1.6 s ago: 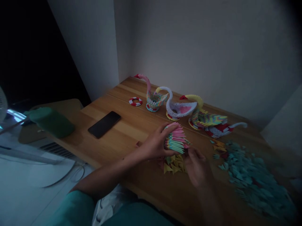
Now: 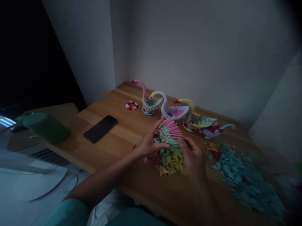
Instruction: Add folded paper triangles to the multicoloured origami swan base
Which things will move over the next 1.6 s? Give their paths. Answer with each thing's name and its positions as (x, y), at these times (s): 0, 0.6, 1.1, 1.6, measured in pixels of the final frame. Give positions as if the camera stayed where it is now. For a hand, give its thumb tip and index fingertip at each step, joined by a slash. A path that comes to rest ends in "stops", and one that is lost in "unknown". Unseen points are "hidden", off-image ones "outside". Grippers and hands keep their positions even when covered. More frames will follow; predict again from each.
multicoloured origami swan base: (169, 134) (160, 136) (159, 136) (156, 133)
left hand: (170, 147)/(164, 119) (154, 127)/(157, 121) (153, 129)/(156, 122) (148, 124)/(153, 119)
right hand: (178, 138)/(176, 139) (163, 139)/(163, 140) (160, 138)/(162, 143) (162, 136)/(162, 128)

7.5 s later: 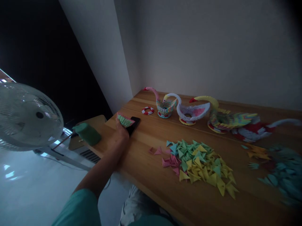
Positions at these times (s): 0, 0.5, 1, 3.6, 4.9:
multicoloured origami swan base: hidden (142, 120) (165, 129) (164, 126) (168, 131)

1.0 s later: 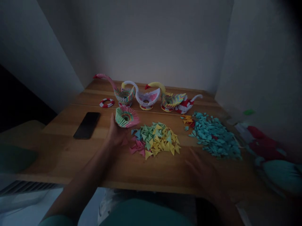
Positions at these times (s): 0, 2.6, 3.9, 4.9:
multicoloured origami swan base: (126, 117) (125, 115) (129, 119) (144, 130)
pink folded paper triangle: hidden hidden (159, 147) (162, 132)
left hand: (113, 112)/(126, 111) (123, 115)/(120, 109) (127, 117)/(126, 111) (148, 140)/(142, 117)

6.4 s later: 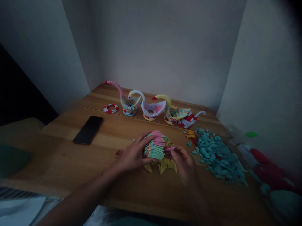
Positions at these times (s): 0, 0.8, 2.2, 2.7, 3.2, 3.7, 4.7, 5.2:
multicoloured origami swan base: (155, 146) (155, 146) (155, 146) (155, 146) (156, 146) (153, 143) (126, 133) (120, 133)
pink folded paper triangle: (170, 149) (172, 151) (170, 155) (172, 153) (170, 153) (170, 150) (174, 159) (172, 167)
left hand: (155, 161)/(155, 135) (154, 160)/(155, 136) (154, 160)/(156, 136) (155, 161)/(157, 136) (156, 163)/(158, 138) (153, 157)/(153, 133) (124, 139)/(121, 124) (168, 179)/(169, 176)
right hand: (172, 149)/(170, 149) (171, 152)/(171, 150) (172, 152)/(171, 147) (174, 153)/(169, 150) (173, 151)/(165, 149) (175, 150)/(170, 148) (178, 162)/(172, 155) (169, 171)/(165, 167)

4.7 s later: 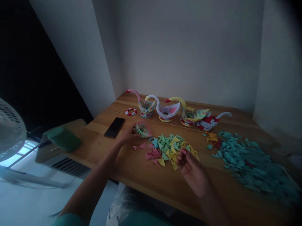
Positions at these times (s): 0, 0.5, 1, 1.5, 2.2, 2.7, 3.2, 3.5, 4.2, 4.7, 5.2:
pink folded paper triangle: (184, 152) (181, 158) (178, 164) (178, 165) (178, 160) (176, 158) (176, 156) (175, 156) (176, 157) (176, 159) (176, 162)
left hand: (141, 135)/(139, 123) (173, 162)/(175, 160) (174, 162)/(176, 165) (174, 164)/(179, 163) (173, 157)/(173, 159) (172, 158)/(174, 159) (175, 159)/(176, 159) (175, 159)/(175, 159) (176, 160)/(175, 160) (177, 160)/(172, 161) (173, 159)/(170, 161)
right hand: (187, 153)/(183, 149) (177, 159)/(174, 157) (178, 161)/(174, 163) (178, 162)/(174, 164) (179, 157)/(178, 164) (176, 156)/(176, 163) (175, 156)/(174, 160) (175, 155)/(174, 160) (177, 156)/(174, 161) (177, 157)/(175, 162) (178, 156)/(178, 166)

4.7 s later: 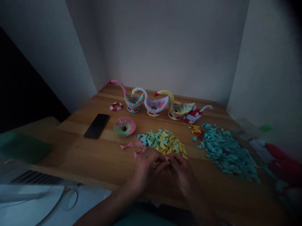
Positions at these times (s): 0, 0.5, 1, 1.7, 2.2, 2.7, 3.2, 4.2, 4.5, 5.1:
pink folded paper triangle: (167, 159) (168, 162) (167, 162) (169, 164) (169, 165) (168, 167) (173, 176) (160, 164) (162, 144) hidden
left hand: (169, 160)/(163, 162) (165, 160)/(162, 162) (166, 164)/(168, 163) (165, 167)/(171, 165) (164, 165)/(170, 164) (162, 167)/(166, 168) (170, 179)/(173, 179) (155, 165)/(157, 165) (117, 139)/(109, 125) (125, 136)/(122, 122)
right hand: (168, 157)/(166, 161) (170, 156)/(169, 165) (168, 157)/(168, 164) (170, 159)/(168, 162) (169, 160)/(168, 164) (171, 164)/(168, 166) (176, 172)/(171, 172) (160, 161)/(159, 166) (163, 142)/(160, 144) (136, 120)/(137, 121)

